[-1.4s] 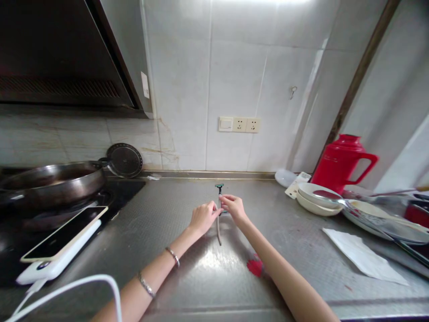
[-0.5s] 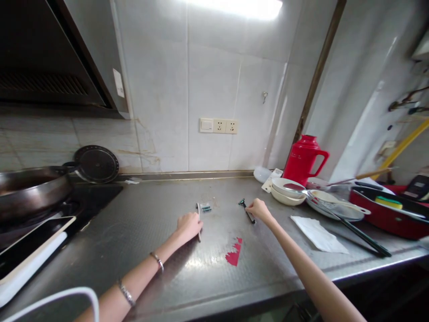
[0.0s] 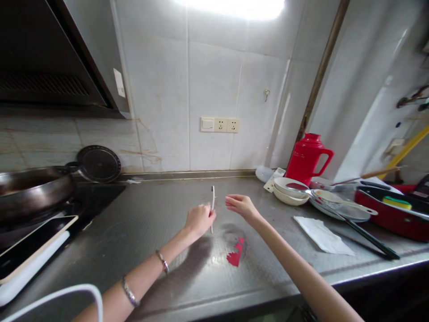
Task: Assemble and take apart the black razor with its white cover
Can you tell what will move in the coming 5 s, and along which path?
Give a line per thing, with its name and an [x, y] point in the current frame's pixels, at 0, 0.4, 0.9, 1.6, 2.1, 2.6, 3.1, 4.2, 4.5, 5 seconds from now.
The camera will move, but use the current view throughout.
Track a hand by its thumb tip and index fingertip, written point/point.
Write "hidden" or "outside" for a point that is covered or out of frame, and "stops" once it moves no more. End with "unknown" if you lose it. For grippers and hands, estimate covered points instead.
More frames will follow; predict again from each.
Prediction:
beige toothbrush: [213, 207] [221, 210] [261, 211] [259, 215] [257, 222] stops
clear case of razor blades: [207, 207] [207, 207] [208, 208] [209, 207] [223, 213] [241, 211] [265, 209] stops
left hand: [213, 211]/[210, 216] [223, 217]/[219, 220] [210, 211]/[208, 205] [206, 212]/[207, 204] [222, 220]/[224, 204] [225, 224]/[226, 207] [201, 214]/[203, 204] [171, 210]/[173, 206] [170, 209]/[170, 205] [171, 213]/[171, 208]
right hand: [227, 198]/[226, 198] [219, 204]/[221, 201] [257, 203]/[255, 204] [256, 204]/[258, 208] [238, 219]/[233, 201] [246, 219]/[239, 207] [271, 214]/[263, 203] [265, 208]/[259, 200] [243, 199]/[240, 196] [225, 210]/[224, 208]

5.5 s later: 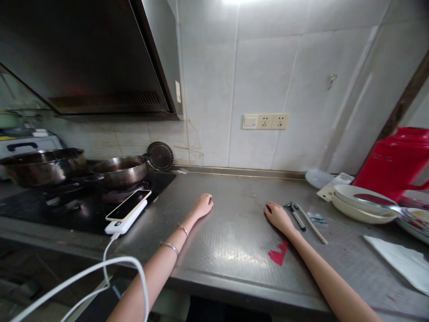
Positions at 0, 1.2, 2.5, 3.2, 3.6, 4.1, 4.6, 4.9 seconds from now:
black razor: [296, 216] [298, 216] [245, 198] [232, 201] stops
beige toothbrush: [311, 224] [311, 224] [311, 224] [309, 222] [309, 221] [308, 220] [255, 205] [244, 205]
left hand: [211, 201]/[213, 199] [211, 201]/[214, 198] [247, 199]/[245, 208] [233, 202]/[230, 203] [232, 203]/[227, 207] stops
right hand: [266, 209]/[264, 208] [299, 219]/[300, 219] [249, 206]/[249, 210] [290, 210]/[289, 213] [308, 222]/[310, 221] [307, 222]/[310, 226] [258, 209]/[257, 210] [246, 207]/[244, 209]

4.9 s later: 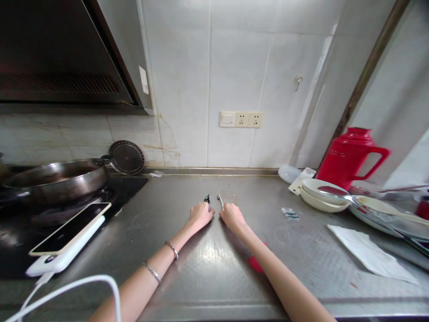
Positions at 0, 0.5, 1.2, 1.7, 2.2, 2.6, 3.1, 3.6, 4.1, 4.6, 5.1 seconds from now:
clear case of razor blades: [290, 213] [290, 213] [290, 213] [291, 211] [291, 212] [290, 212] [239, 203] [229, 204] stops
left hand: [212, 210]/[208, 213] [212, 210]/[209, 214] [201, 202]/[200, 206] [198, 202]/[197, 205] [198, 204]/[198, 205] [197, 205]/[198, 206] [197, 205]/[198, 206] [213, 210]/[208, 213] [213, 213]/[209, 215] [215, 213]/[210, 215] [212, 209]/[210, 214]
right hand: [225, 211]/[224, 213] [222, 214]/[221, 215] [240, 207]/[237, 198] [299, 217]/[286, 203] [299, 218]/[284, 206] [296, 218]/[283, 205] [244, 209]/[235, 193] [232, 207]/[225, 193] [220, 212]/[224, 216] stops

